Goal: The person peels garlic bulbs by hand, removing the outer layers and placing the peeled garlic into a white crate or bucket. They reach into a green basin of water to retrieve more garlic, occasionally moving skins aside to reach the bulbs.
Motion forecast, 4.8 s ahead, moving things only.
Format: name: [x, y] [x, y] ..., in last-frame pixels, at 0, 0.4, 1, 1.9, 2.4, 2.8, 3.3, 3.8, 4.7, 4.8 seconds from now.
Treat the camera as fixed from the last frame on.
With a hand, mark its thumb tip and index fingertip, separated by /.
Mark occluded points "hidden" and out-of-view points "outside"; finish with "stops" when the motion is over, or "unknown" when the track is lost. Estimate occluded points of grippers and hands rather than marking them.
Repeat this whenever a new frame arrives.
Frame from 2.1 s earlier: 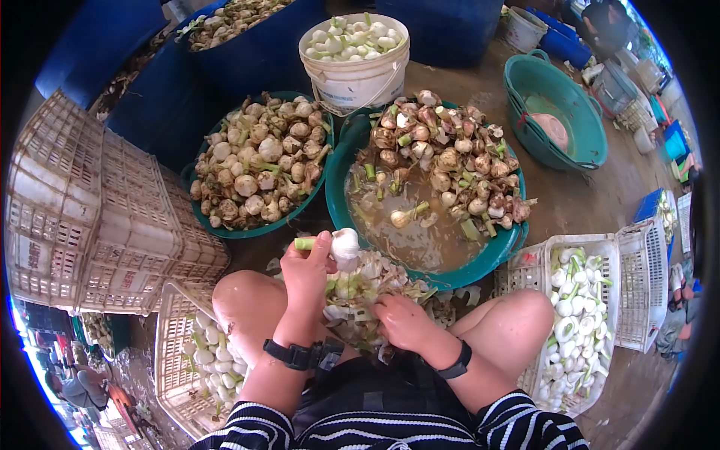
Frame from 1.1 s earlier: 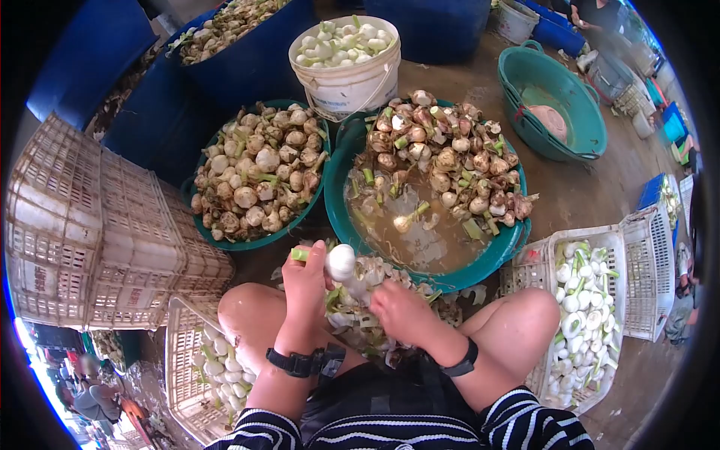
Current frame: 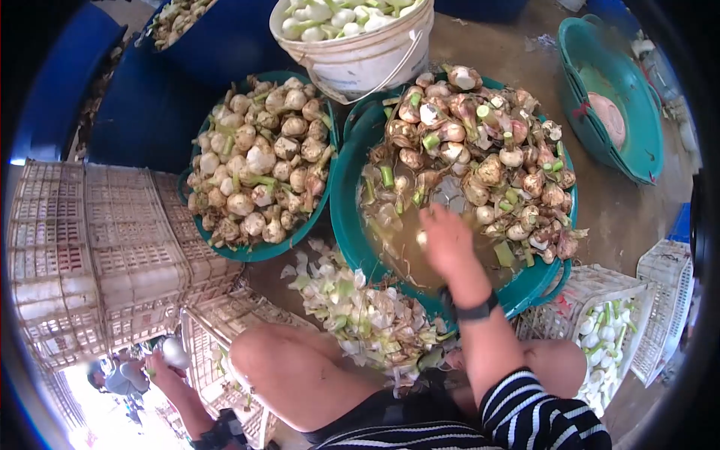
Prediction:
garlic bulb with green stem: [424, 238] [387, 268] [367, 366] [379, 404] [360, 367] [240, 387] hidden hidden hidden hidden
garlic bulb with green stem: hidden hidden hidden hidden hidden hidden hidden [378, 334] [409, 362] [405, 376]
left hand: [154, 348]/[160, 348] [332, 316]/[312, 297] [354, 377]/[360, 342] [324, 383]/[339, 363] [336, 362]/[347, 339] [222, 383]/[233, 363] [310, 353]/[310, 353] [376, 316]/[384, 312] [413, 391]/[414, 383] [394, 371]/[400, 361]
right hand: [426, 238]/[424, 222] [399, 280]/[404, 277] [382, 369]/[378, 368] [418, 413]/[400, 402] [394, 422]/[378, 412] [410, 395]/[415, 368] [472, 221]/[497, 214] [389, 354]/[389, 349] [414, 342]/[405, 342] [433, 377]/[419, 370]

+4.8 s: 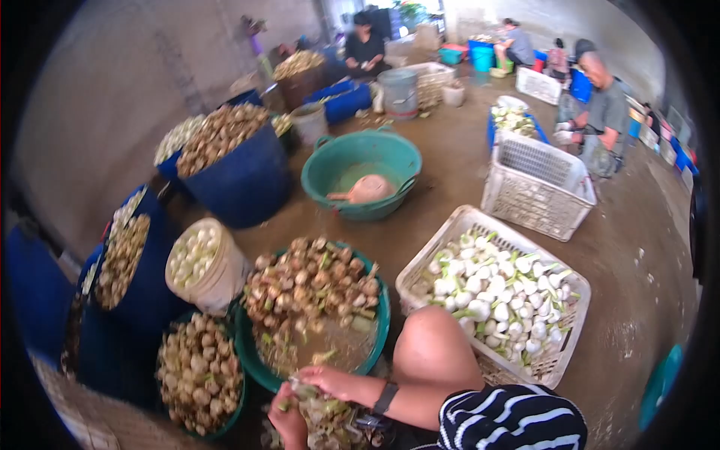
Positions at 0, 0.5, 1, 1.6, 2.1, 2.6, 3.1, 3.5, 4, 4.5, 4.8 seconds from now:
garlic bulb with green stem: [295, 389] [272, 391] [333, 343] hidden hidden hidden hidden hidden hidden hidden hidden
garlic bulb with green stem: hidden hidden hidden [284, 388] [293, 397] [261, 404] [257, 412] [257, 407] [259, 412] hidden hidden
left hand: [291, 393]/[288, 385] [255, 392]/[264, 388] [267, 371]/[272, 357] [272, 381]/[276, 379] [297, 400]/[296, 394] [254, 404]/[258, 398] [242, 408]/[251, 404] [241, 408]/[250, 407] [244, 413]/[253, 408] outside [266, 395]/[258, 390]
right hand: [299, 375]/[293, 378] [307, 381]/[315, 376] [315, 354]/[310, 347] [290, 397]/[301, 397] [296, 391]/[299, 391] [305, 368]/[293, 371] [264, 387]/[279, 401] [270, 403]/[272, 398] [282, 389]/[289, 385] [309, 335]/[307, 334] [344, 346]/[342, 341]

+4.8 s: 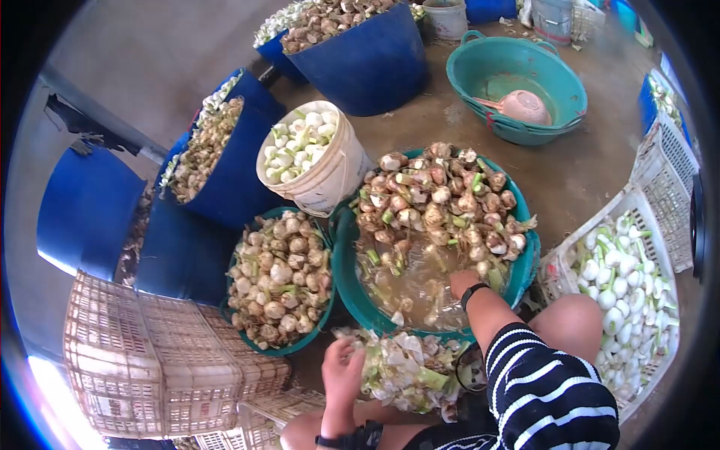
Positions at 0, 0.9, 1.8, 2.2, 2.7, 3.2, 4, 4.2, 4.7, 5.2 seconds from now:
garlic bulb with green stem: hidden [372, 362] [355, 368] [361, 376] [341, 370] hidden hidden hidden hidden hidden
garlic bulb with green stem: hidden hidden [380, 374] [380, 374] [380, 374] [410, 310] [368, 379] [392, 381] [409, 375] [412, 376]
left hand: [359, 352]/[351, 340] [363, 346]/[374, 342] [327, 358]/[336, 366] [349, 359]/[348, 370] [318, 364]/[330, 367] [240, 428]/[235, 423] [377, 366]/[378, 347] [392, 379]/[397, 361] [410, 372]/[407, 347] [419, 380]/[409, 382]
right hand: [458, 289]/[457, 281] [377, 367]/[386, 358] [385, 372]/[380, 352] [373, 385]/[372, 376] [358, 393]/[371, 381] [414, 311]/[421, 311] [389, 362]/[390, 366] [404, 347]/[401, 354] [415, 340]/[412, 342] [433, 362]/[426, 351]

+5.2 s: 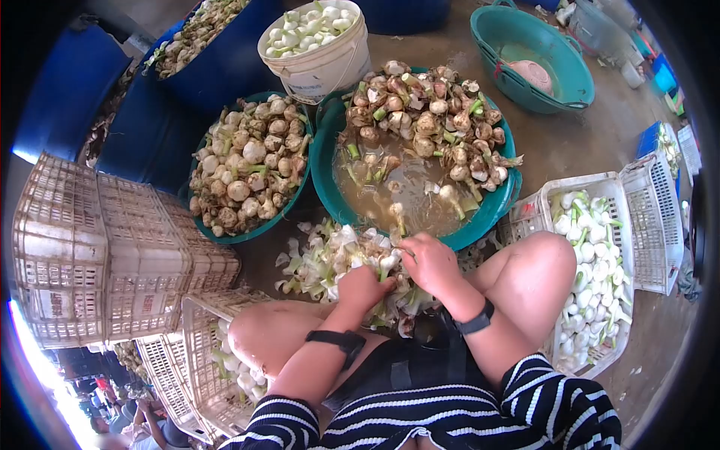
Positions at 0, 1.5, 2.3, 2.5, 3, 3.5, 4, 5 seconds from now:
garlic bulb with green stem: [388, 264] [359, 256] [604, 253] hidden hidden hidden hidden hidden
garlic bulb with green stem: [396, 210] [396, 210] [396, 210] [383, 206] [355, 241] [372, 234] [303, 238] hidden
garlic bulb with green stem: [447, 193] [447, 193] [447, 193] [447, 193] [447, 193] [447, 193] [447, 193] [372, 240]
left hand: [385, 281]/[374, 282] [358, 250]/[354, 239] [329, 224]/[335, 223] [334, 218]/[334, 214] [341, 223]/[352, 218] [359, 242]/[357, 224] [282, 233]/[295, 231] [346, 220]/[353, 218]
right hand: [409, 256]/[403, 242] [370, 253]/[369, 245] [413, 159]/[402, 169] [379, 209]/[378, 219] [364, 235]/[357, 247] [379, 223]/[370, 230] [389, 245]/[390, 251] [364, 239]/[364, 253]

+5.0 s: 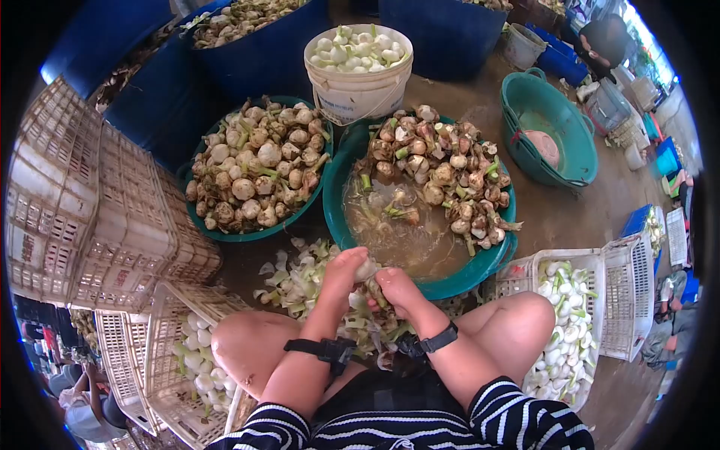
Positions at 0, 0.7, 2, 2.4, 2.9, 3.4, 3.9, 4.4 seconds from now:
garlic bulb with green stem: hidden hidden [357, 247] [375, 274] [393, 278] [336, 254] [210, 349] hidden
garlic bulb with green stem: hidden hidden hidden [419, 206] [419, 206] [419, 206] [418, 205] [356, 246]
left hand: [360, 251]/[365, 250] [351, 259]/[350, 250] [345, 235]/[359, 241] [373, 257]/[371, 270] [375, 287]/[397, 263] [313, 241]/[332, 248] [180, 280]/[184, 296] [346, 223]/[353, 233]
right hand: [371, 272]/[369, 285] [394, 284]/[386, 279] [365, 239]/[362, 227] [383, 275]/[390, 279] [404, 260]/[392, 262] [496, 256]/[489, 250] [411, 218]/[422, 214] [368, 250]/[368, 258]

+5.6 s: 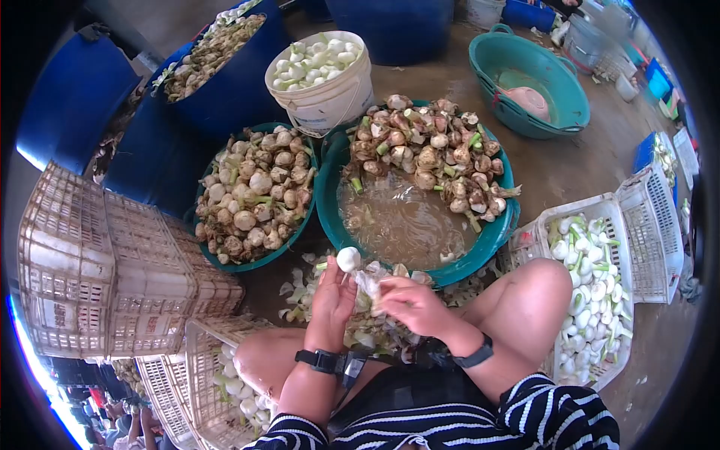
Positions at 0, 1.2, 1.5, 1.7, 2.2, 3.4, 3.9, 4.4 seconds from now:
garlic bulb with green stem: [349, 260] [348, 269] [358, 270] [368, 267] hidden hidden hidden hidden
left hand: [329, 254]/[341, 255] [328, 259]/[333, 271] [340, 263]/[343, 277] [342, 261]/[351, 266] [361, 251]/[359, 251] [360, 257]/[365, 271] [363, 260]/[368, 270] [367, 260]/[378, 262]
right hand: [388, 298]/[381, 296] [382, 284]/[386, 284] [377, 263]/[379, 266] [399, 244]/[386, 251] [457, 191]/[461, 182] [378, 288]/[386, 289] [382, 292]/[388, 295] [389, 272]/[383, 268]

